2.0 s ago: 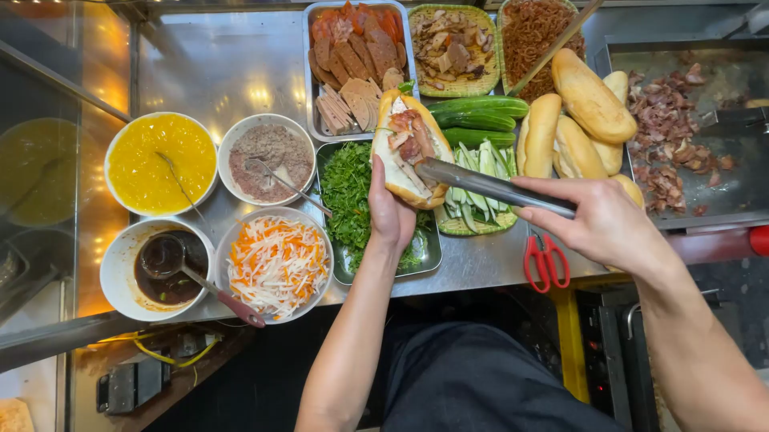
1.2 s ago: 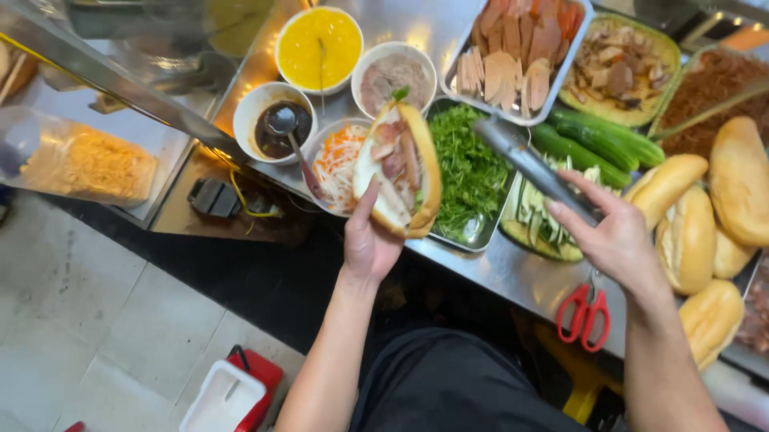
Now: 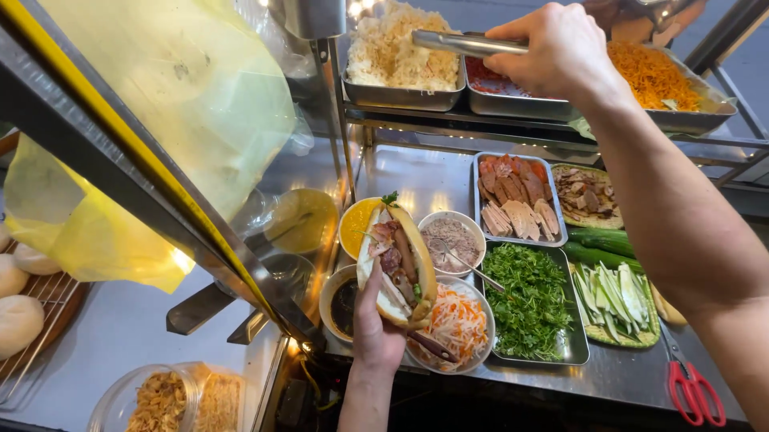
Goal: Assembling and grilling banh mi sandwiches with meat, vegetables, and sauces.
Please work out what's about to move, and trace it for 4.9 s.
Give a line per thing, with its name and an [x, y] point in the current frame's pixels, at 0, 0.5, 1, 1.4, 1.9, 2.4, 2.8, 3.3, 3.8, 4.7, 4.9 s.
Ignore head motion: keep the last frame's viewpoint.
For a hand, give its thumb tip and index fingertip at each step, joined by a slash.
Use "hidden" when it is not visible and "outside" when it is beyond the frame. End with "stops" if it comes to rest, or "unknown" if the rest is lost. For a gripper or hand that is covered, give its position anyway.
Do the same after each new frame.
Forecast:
filled banh mi sandwich: [398, 266] [420, 199] [426, 216] [447, 246] [456, 263] [390, 346] [380, 374] [402, 320] [421, 323] [444, 332] [448, 335]
metal tongs: [478, 46] [497, 45] [537, 252] [530, 256] [535, 287] [550, 354] [541, 365] [600, 373] [517, 411] [524, 394] [514, 402]
pinch of pale shredded meat: [402, 46] [416, 32] [429, 228] [439, 231] [450, 253] hidden hidden hidden hidden hidden hidden
pinch of pickled carrot and daikon: hidden hidden hidden hidden hidden hidden [451, 332] [463, 314] [414, 332] [444, 345] [444, 342]
left hand: [380, 269]/[392, 247] [386, 200]/[405, 183] [396, 222]/[411, 205] [455, 280]/[430, 231] [472, 297]/[433, 243] [407, 407]/[386, 350] [371, 406]/[365, 364] [370, 340]/[381, 306] [387, 346]/[398, 306] [411, 358]/[424, 318] [409, 361]/[419, 324]
right hand: [499, 59]/[491, 35] [514, 67]/[518, 42] [577, 292]/[566, 245] [567, 287]/[562, 253] [567, 320]/[556, 277] [562, 359]/[544, 326] [556, 358]/[538, 333] [636, 385]/[624, 335] [550, 408]/[539, 362] [545, 403]/[538, 354] [523, 407]/[519, 373]

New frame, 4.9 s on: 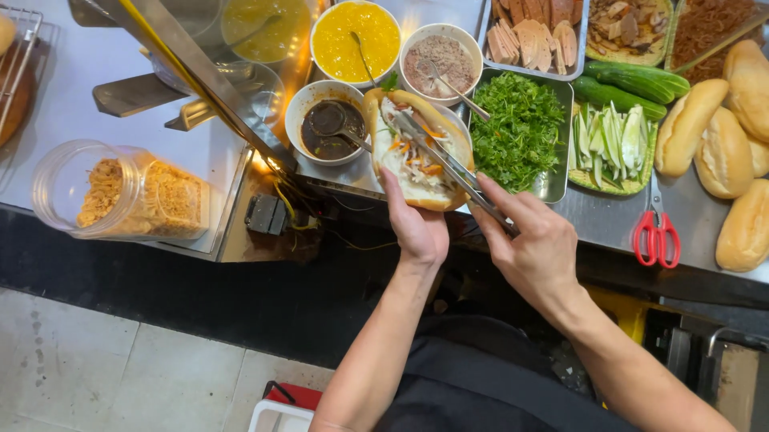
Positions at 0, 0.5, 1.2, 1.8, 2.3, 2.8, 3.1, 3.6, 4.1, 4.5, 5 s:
filled banh mi sandwich: [419, 150] [350, 185] [317, 220] [326, 180] [323, 125] [328, 164] [317, 196] [387, 184] [474, 135] [480, 129] [505, 141]
metal tongs: [457, 172] [534, 163] [471, 186] [471, 186] [471, 186] [471, 186] [471, 186] [521, 156] [596, 157] [550, 148] [549, 173]
sauce ladle with brown handle: [356, 139] [356, 139] [345, 121] [395, 94] [441, 129] [417, 99] [377, 126] [343, 141] stops
left hand: [374, 164]/[394, 141] [339, 219]/[334, 189] [323, 273]/[303, 218] [327, 231]/[313, 172] [331, 172]/[306, 104] [328, 238]/[304, 154] [267, 228]/[293, 192] [337, 188]/[387, 159] [438, 128]/[473, 110] [478, 122]/[485, 112] [509, 134]/[512, 127]
right hand: [474, 213]/[478, 181] [534, 193]/[555, 169] [399, 123]/[398, 107] [477, 87]/[467, 79] [543, 136]/[534, 123] [496, 120]/[486, 100] [405, 152]/[408, 136] [511, 182]/[536, 165] [589, 201]/[594, 180] [546, 194]/[550, 169] [536, 196]/[550, 186]

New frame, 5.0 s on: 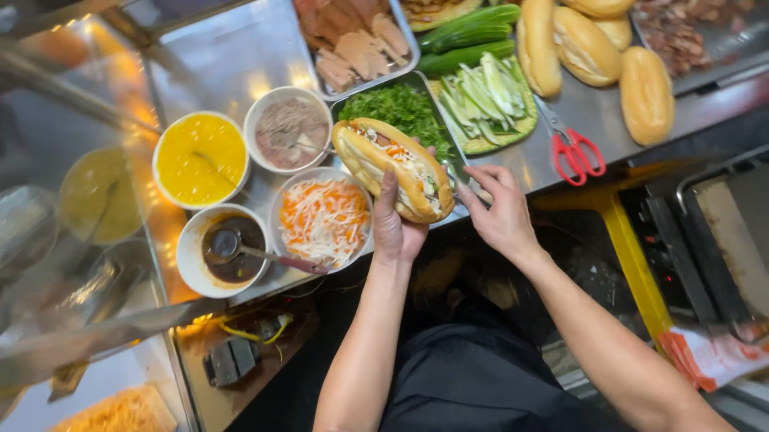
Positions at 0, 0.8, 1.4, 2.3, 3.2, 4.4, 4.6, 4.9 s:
filled banh mi sandwich: [394, 169] outside [745, 363] hidden hidden hidden hidden hidden
metal tongs: [454, 162] [491, 216] stops
red-handled scissors: [568, 144] [568, 144] [568, 144] [568, 144] [568, 144] [617, 185] [594, 181] [602, 187]
baguette roll: [597, 4] [597, 4] [597, 4] [597, 4] [597, 4] [595, 127] [585, 192] [558, 219]
baguette roll: [646, 95] [646, 95] [646, 95] [646, 95] [649, 131] [687, 128] stops
left hand: [389, 170]/[393, 144] outside [734, 269]/[727, 256] outside [722, 138]/[667, 109] [592, 157]/[586, 145] [578, 219]/[576, 190] [536, 228]/[544, 198]
right hand: [459, 189]/[465, 169] outside [751, 387]/[750, 391] [723, 284]/[719, 286] [712, 148]/[695, 144] [613, 200]/[601, 184] [588, 199]/[578, 169] [598, 223]/[586, 181]

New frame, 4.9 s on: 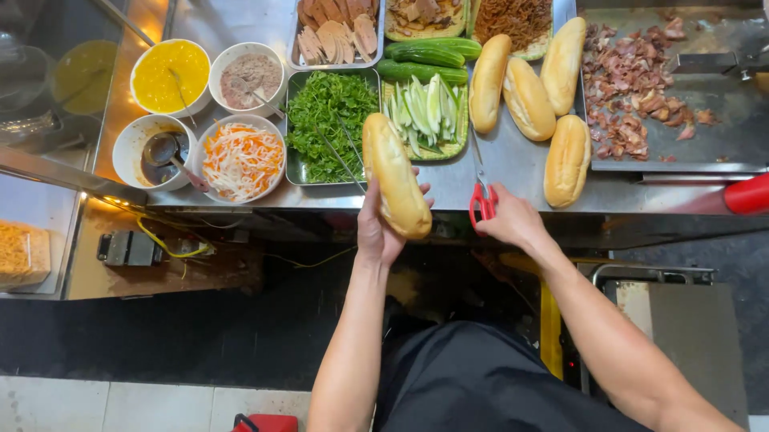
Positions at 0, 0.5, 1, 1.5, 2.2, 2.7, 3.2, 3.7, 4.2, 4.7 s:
red-handled scissors: [482, 190] [480, 264] [473, 231] [467, 211] [480, 202] [543, 211] [572, 229] [604, 207] [584, 243] [514, 234]
baguette roll: [395, 176] [410, 128] [430, 149] [424, 148] [440, 139] [505, 155] [510, 139] stops
baguette roll: [566, 161] [566, 161] [566, 161] [566, 161] [566, 161] [566, 161] [538, 158] [570, 140] [563, 155] [563, 155]
baguette roll: [529, 98] [529, 98] [529, 98] [529, 98] [529, 98] [529, 98] [529, 98] [529, 98] [521, 88] [443, 86]
left hand: [369, 172]/[400, 162] [378, 109]/[399, 112] [404, 125]/[416, 131] [414, 133]/[425, 142] [425, 132]/[425, 114] [498, 154]/[479, 143] [542, 158]/[526, 162] [564, 139]/[525, 126] [541, 73]/[510, 81] [408, 68]/[431, 67]
right hand: [481, 229]/[490, 193] [475, 275]/[460, 263] [467, 235]/[451, 231] [467, 200]/[445, 230] [492, 187]/[470, 212] [553, 201]/[544, 209] [585, 218]/[573, 222] [593, 207]/[579, 207] [594, 235]/[583, 237] [537, 243]/[510, 235]

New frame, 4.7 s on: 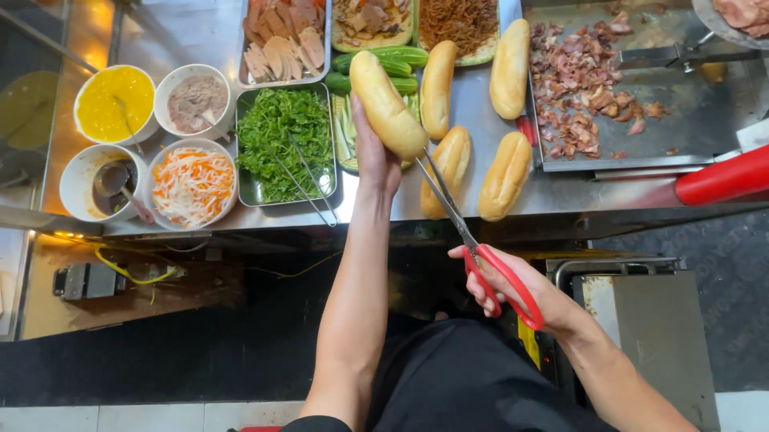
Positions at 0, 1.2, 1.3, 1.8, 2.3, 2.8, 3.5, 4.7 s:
red-handled scissors: [473, 246] [450, 209] [444, 209] [471, 206] [530, 164] [481, 145] [443, 257] [429, 195]
baguette roll: [387, 104] [402, 151] [402, 153] [425, 156] [504, 161] [435, 150] [359, 136] [385, 167]
baguette roll: [437, 89] [437, 89] [437, 89] [437, 89] [434, 74] [476, 107] stops
left hand: [346, 90]/[375, 86] [398, 141]/[383, 129] [395, 146]/[382, 131] [415, 152]/[396, 135] [442, 107]/[419, 93] [415, 168]/[411, 125] [323, 121]/[333, 119] [373, 170]/[358, 140]
right hand: [479, 263]/[458, 253] [452, 206]/[436, 227] [438, 210]/[445, 247] [464, 213]/[460, 236] [504, 183]/[524, 166] [460, 178]/[471, 146] [450, 268]/[432, 270] [438, 192]/[428, 209]

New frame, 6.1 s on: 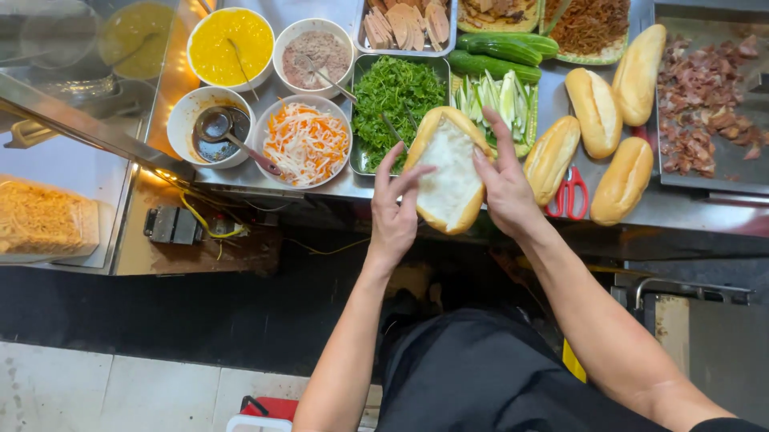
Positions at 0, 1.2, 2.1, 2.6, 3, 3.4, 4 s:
baguette roll: [448, 169] [202, 136] [195, 129] [218, 95] [211, 80] [191, 84] [222, 90]
metal butter spoon: [242, 67] [263, 66] [239, 54] [242, 72] [254, 33] [262, 91] [236, 49]
metal pate spoon: [333, 84] [333, 84] [333, 84] [333, 84] [333, 84] [333, 84] [344, 54]
left hand: [415, 184]/[434, 168] [247, 162]/[182, 139] [235, 153]/[179, 128] [259, 132]/[196, 86] [252, 131]/[187, 63] [237, 130]/[164, 77] [265, 132]/[202, 88]
right hand: [481, 149]/[492, 109] [277, 105]/[269, 63] [255, 46]/[251, 53] [282, 83]/[269, 79] [277, 36]/[271, 39] [298, 86]/[291, 92] [341, 55]/[345, 41]

